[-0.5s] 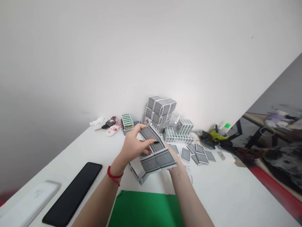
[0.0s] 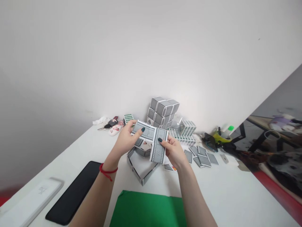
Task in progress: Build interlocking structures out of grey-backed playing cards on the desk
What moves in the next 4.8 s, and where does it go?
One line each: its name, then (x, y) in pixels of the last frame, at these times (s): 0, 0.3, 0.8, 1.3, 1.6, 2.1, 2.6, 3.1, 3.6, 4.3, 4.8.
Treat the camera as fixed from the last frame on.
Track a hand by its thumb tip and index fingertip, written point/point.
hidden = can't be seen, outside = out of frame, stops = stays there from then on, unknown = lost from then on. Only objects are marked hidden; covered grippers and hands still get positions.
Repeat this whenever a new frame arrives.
grey-backed playing card: hidden hidden hidden (163, 151) (165, 146) (171, 135) (177, 135) (176, 134) (171, 136) (173, 135) (169, 135)
left hand: (144, 130)/(141, 125) (146, 130)/(146, 129) (150, 135)/(146, 128) (148, 136)/(144, 130) (148, 136)/(145, 130) (149, 139)/(147, 131) (152, 145)/(155, 134) (149, 143)/(153, 136) (151, 141)/(152, 131) (151, 141)/(151, 131) (151, 140)/(150, 129)
right hand: (161, 141)/(159, 137) (158, 138)/(156, 134) (164, 135)/(158, 136) (173, 152)/(179, 147) unknown

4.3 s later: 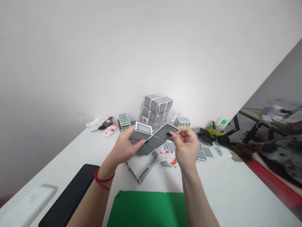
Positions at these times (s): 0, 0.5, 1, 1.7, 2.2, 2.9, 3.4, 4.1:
grey-backed playing card: (165, 132) (162, 132) (163, 133) (160, 135) (158, 136) (158, 136) (153, 127) (152, 139)
right hand: (171, 132)/(176, 130) (168, 133)/(171, 133) (167, 133)/(167, 136) (167, 133)/(166, 131) (167, 134)/(163, 134) (166, 135)/(161, 134) (154, 139)/(150, 126) (157, 137)/(152, 137)

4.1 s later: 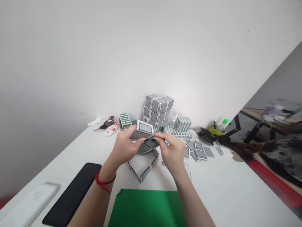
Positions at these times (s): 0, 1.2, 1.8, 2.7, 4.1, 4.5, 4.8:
woven panel of grey-backed playing cards: (145, 136) (142, 134) (140, 135) (135, 134) (142, 136) stops
grey-backed playing card: hidden (159, 146) (160, 140) (164, 125) (160, 134) stops
left hand: (143, 137)/(143, 132) (142, 133)/(139, 126) (141, 132)/(138, 127) (135, 130)/(134, 124) (142, 133)/(139, 127) stops
right hand: (158, 137)/(153, 136) (164, 143)/(165, 142) unknown

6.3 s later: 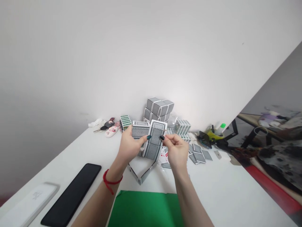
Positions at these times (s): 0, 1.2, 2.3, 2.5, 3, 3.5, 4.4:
woven panel of grey-backed playing cards: (150, 137) (143, 136) (137, 131) stops
grey-backed playing card: (161, 148) (161, 148) (163, 131) (164, 129) (161, 132) (162, 132) (158, 134)
left hand: (148, 135)/(144, 128) (144, 134)/(139, 127) (137, 128)/(133, 123) (135, 128)/(131, 122) (134, 127)/(130, 123) (134, 127)/(129, 122) (136, 128)/(131, 124)
right hand: (162, 136)/(164, 139) (164, 141)/(162, 141) (172, 137)/(167, 133) (173, 133)/(171, 128) (165, 137)/(168, 123) (165, 136)/(168, 124) (157, 140)/(162, 123)

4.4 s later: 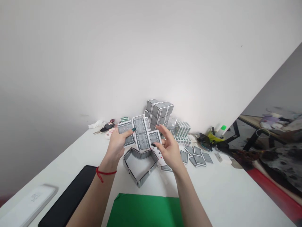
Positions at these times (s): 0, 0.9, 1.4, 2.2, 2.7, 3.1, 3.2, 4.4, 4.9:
woven panel of grey-backed playing cards: (136, 132) (138, 129) (140, 129) (143, 131) (139, 130) (141, 131) (140, 130) (145, 131) (153, 138)
grey-backed playing card: (154, 137) (156, 128) hidden hidden hidden hidden hidden hidden hidden
left hand: (135, 130)/(131, 126) (137, 128)/(130, 123) (140, 129)/(132, 122) (144, 131)/(136, 124) (138, 128)/(134, 124) (138, 129)/(134, 123) (138, 129)/(133, 122) (141, 128)/(141, 125) (135, 129)/(135, 133)
right hand: (156, 142)/(161, 125) (151, 142)/(155, 130) (150, 141)/(156, 129) (158, 139)/(157, 137) (155, 138)/(156, 134) (159, 136)/(160, 135) (157, 136)/(157, 136) (154, 139)/(156, 133) (162, 136)/(163, 135)

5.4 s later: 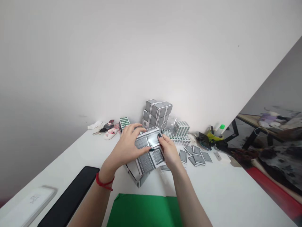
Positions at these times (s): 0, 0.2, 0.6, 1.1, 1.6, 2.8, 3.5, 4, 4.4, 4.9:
woven panel of grey-backed playing cards: (147, 152) (147, 156) (146, 158) (139, 143) (140, 143) (141, 143) (142, 142) (148, 146) (146, 148) (144, 141)
grey-backed playing card: hidden hidden hidden (159, 150) (161, 150) (157, 133) (155, 135) (157, 139) (155, 140) hidden
left hand: (149, 148)/(149, 130) (150, 148)/(151, 133) (148, 144)/(148, 146) (140, 134)/(140, 138) (139, 131)/(140, 131) (139, 132)/(140, 131) (138, 130)/(138, 130) (145, 136)/(146, 137) (144, 134)/(143, 140) (139, 131)/(139, 136)
right hand: (158, 135)/(157, 140) (155, 137)/(155, 144) (156, 136)/(155, 146) (166, 144)/(166, 145) (162, 148)/(163, 148) (161, 135)/(166, 132) (158, 136)/(160, 133) (156, 138)/(159, 139) (154, 138)/(154, 140) (151, 143)/(148, 135)

